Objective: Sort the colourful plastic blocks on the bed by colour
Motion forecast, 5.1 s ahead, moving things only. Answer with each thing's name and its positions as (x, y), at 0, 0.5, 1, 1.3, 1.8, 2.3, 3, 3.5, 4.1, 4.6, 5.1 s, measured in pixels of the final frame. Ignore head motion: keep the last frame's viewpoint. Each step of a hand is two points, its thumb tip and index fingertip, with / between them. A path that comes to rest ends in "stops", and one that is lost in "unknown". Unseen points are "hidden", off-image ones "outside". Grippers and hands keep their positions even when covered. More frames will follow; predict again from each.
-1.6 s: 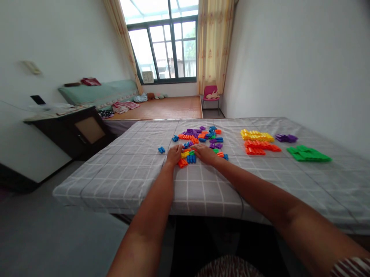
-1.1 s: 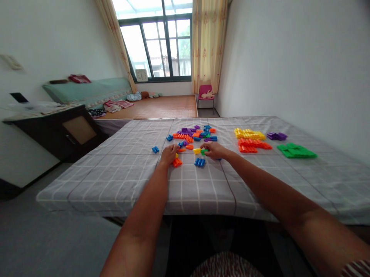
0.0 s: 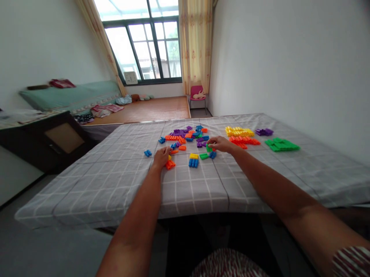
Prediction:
green plastic block: (209, 148) (223, 154) (262, 130) (285, 134) (284, 140) (284, 140) (284, 140) (284, 140) hidden hidden hidden
green plastic block: (204, 156) (204, 156) (204, 156) (204, 156) (204, 156) (204, 156) (204, 156) (203, 156) (277, 128) (304, 143) (298, 147)
right hand: (209, 148)/(207, 146) (223, 158)/(219, 154) (259, 134)/(260, 131) (284, 137)/(286, 135) (288, 131)/(289, 135) (214, 157)/(209, 151) (218, 150)/(215, 148) (204, 159)/(198, 157) (272, 133)/(273, 124) (300, 149)/(294, 141) unknown

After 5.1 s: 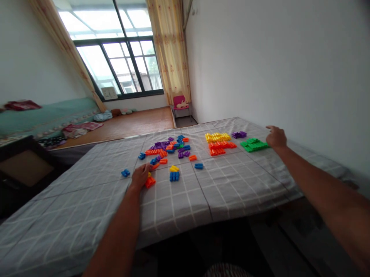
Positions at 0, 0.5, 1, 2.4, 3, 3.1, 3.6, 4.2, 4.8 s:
green plastic block: (181, 145) (181, 145) (181, 151) (272, 140) (267, 144) stops
small blue plastic block: (199, 166) (199, 166) (199, 166) (199, 166) (199, 166) (199, 166) (185, 162) (182, 168) (182, 168)
orange plastic block: (193, 158) (193, 158) (193, 158) (193, 158) (193, 158) (193, 158) (191, 159) (185, 156) (178, 154)

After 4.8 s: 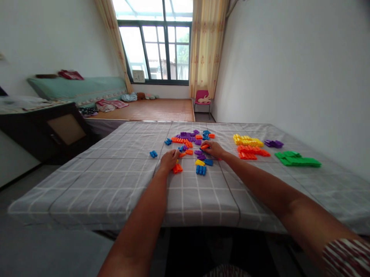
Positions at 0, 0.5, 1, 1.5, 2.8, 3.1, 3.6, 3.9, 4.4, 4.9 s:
orange plastic block: (205, 147) (224, 157) stops
purple plastic block: hidden hidden hidden hidden (226, 151) (244, 139) (290, 143) (290, 143) (284, 142) (284, 142)
right hand: (203, 149)/(202, 147) (207, 146)/(210, 149) (188, 137)/(185, 133) (191, 140)/(191, 140) (219, 154)/(217, 153) (237, 144)/(233, 139) (288, 144)/(285, 141) (288, 147)/(285, 144) (274, 139)/(272, 133) (270, 145)/(263, 139)

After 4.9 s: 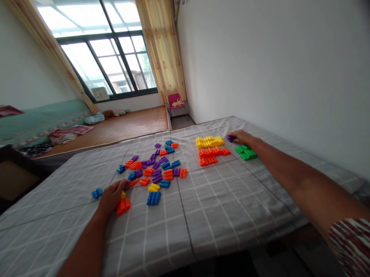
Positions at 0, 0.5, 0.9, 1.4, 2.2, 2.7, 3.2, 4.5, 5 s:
purple plastic block: hidden hidden (163, 157) (163, 157) (162, 162) (237, 128) (238, 139) (230, 149) (230, 149)
right hand: (234, 142)/(227, 136) (238, 136)/(233, 128) (243, 139)/(242, 136) (200, 146)/(197, 144) (165, 162)/(165, 160) (238, 131)/(239, 129) (239, 140)/(243, 139) (159, 170)/(155, 167) (160, 181)/(158, 177)

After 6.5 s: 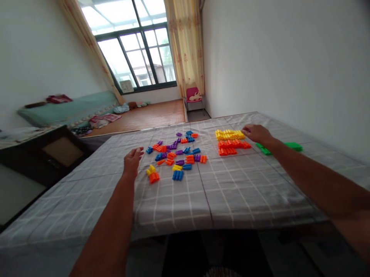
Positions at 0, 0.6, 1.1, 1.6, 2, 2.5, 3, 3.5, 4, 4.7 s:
purple plastic block: (197, 158) (197, 158) (217, 132) (268, 131) (260, 132) (263, 131) (263, 131) (262, 131) hidden hidden
purple plastic block: (179, 152) (178, 152) (178, 152) (213, 128) (254, 129) (258, 131) (261, 132) (259, 133) hidden hidden
left hand: (140, 150)/(143, 149) (182, 155)/(181, 152) (177, 154)/(178, 152) (213, 132)/(214, 128) (254, 133)/(253, 130) (258, 136)/(256, 132) (261, 136)/(260, 132) (251, 128)/(248, 128) (159, 152)/(161, 151) (161, 154)/(162, 153)

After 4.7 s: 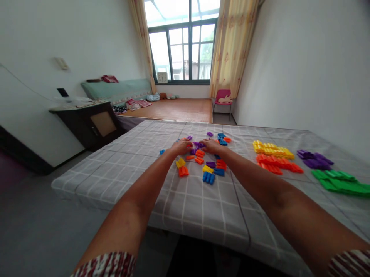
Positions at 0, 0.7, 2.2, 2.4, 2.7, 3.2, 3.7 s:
purple plastic block: (201, 145) (217, 147) hidden (343, 161) (330, 162) (335, 164) (332, 163)
purple plastic block: hidden (191, 143) (268, 148) (298, 151) (314, 152) (330, 158) (319, 158)
left hand: (191, 149)/(192, 147) (190, 150)/(193, 145) (266, 152)/(272, 146) (295, 156)/(299, 150) (313, 157)/(314, 150) (330, 162)/(327, 156) (321, 152)/(314, 149)
right hand: (204, 148)/(200, 144) (224, 151)/(219, 148) unknown

